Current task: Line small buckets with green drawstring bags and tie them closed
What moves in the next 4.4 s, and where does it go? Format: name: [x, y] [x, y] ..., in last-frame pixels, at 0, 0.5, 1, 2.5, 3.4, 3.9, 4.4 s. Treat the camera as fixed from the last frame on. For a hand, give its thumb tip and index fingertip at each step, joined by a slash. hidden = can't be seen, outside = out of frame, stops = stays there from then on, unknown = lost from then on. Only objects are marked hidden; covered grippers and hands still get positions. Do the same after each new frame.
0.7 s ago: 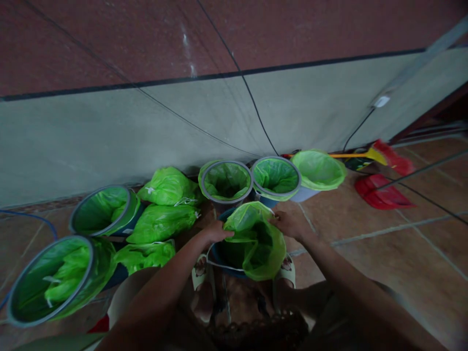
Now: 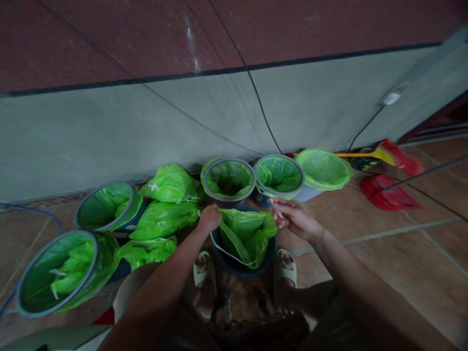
green drawstring bag: [247, 236] [249, 246] [252, 242] [251, 239] [242, 233] [245, 239] [244, 235]
left hand: [219, 212]/[221, 214] [245, 211]/[244, 211] [248, 236]/[245, 235] [252, 229]/[251, 232] [253, 194]/[254, 189] [267, 216]/[268, 223] [246, 206]/[248, 210]
right hand: [273, 206]/[267, 205] [237, 241]/[238, 228] [248, 227]/[252, 224] [247, 224]/[249, 225] [247, 213]/[245, 204] [262, 193]/[258, 195] [275, 207]/[276, 216]

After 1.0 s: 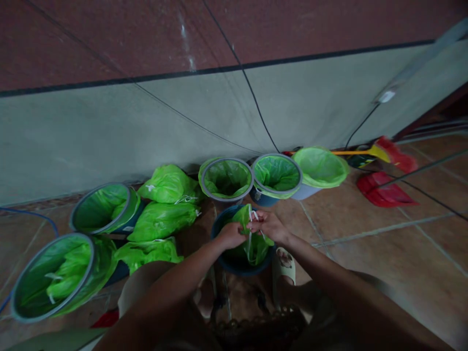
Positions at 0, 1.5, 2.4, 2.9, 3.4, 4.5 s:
green drawstring bag: [250, 242] [249, 238] [240, 233] [243, 239] [242, 235] [241, 240]
left hand: [247, 235]/[243, 234] [250, 228]/[249, 232] [250, 194]/[252, 188] [264, 215]/[265, 223] [244, 205]/[246, 210] [251, 216]/[255, 217]
right hand: [246, 226]/[250, 223] [245, 223]/[247, 224] [244, 213]/[242, 204] [259, 192]/[256, 195] [273, 207]/[274, 215] [267, 230]/[266, 235]

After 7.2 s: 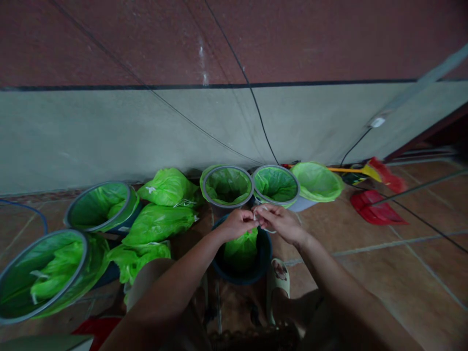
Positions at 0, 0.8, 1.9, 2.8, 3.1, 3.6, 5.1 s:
green drawstring bag: [241, 247] [240, 248] [240, 245] [238, 245] [241, 247] [221, 260] [80, 221]
left hand: [261, 224]/[257, 229] [251, 208]/[252, 215] [237, 218]/[244, 217] [228, 237]/[229, 231] [239, 247]/[240, 241] [240, 208]/[238, 216] unknown
right hand: [259, 208]/[258, 216] [246, 222]/[246, 208] [251, 223]/[249, 221] [263, 228]/[256, 225] [255, 245]/[247, 224] [236, 231]/[240, 231] [190, 259]/[193, 253]

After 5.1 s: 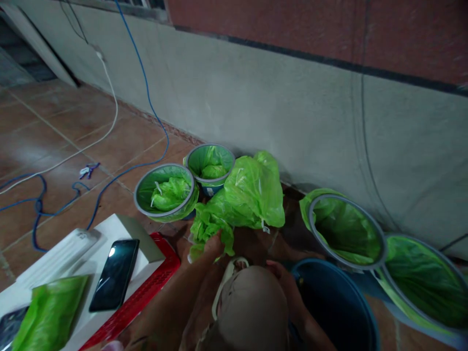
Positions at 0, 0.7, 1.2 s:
green drawstring bag: hidden [233, 239] [317, 253]
right hand: [266, 271]/[266, 263] [268, 229]/[265, 226] outside

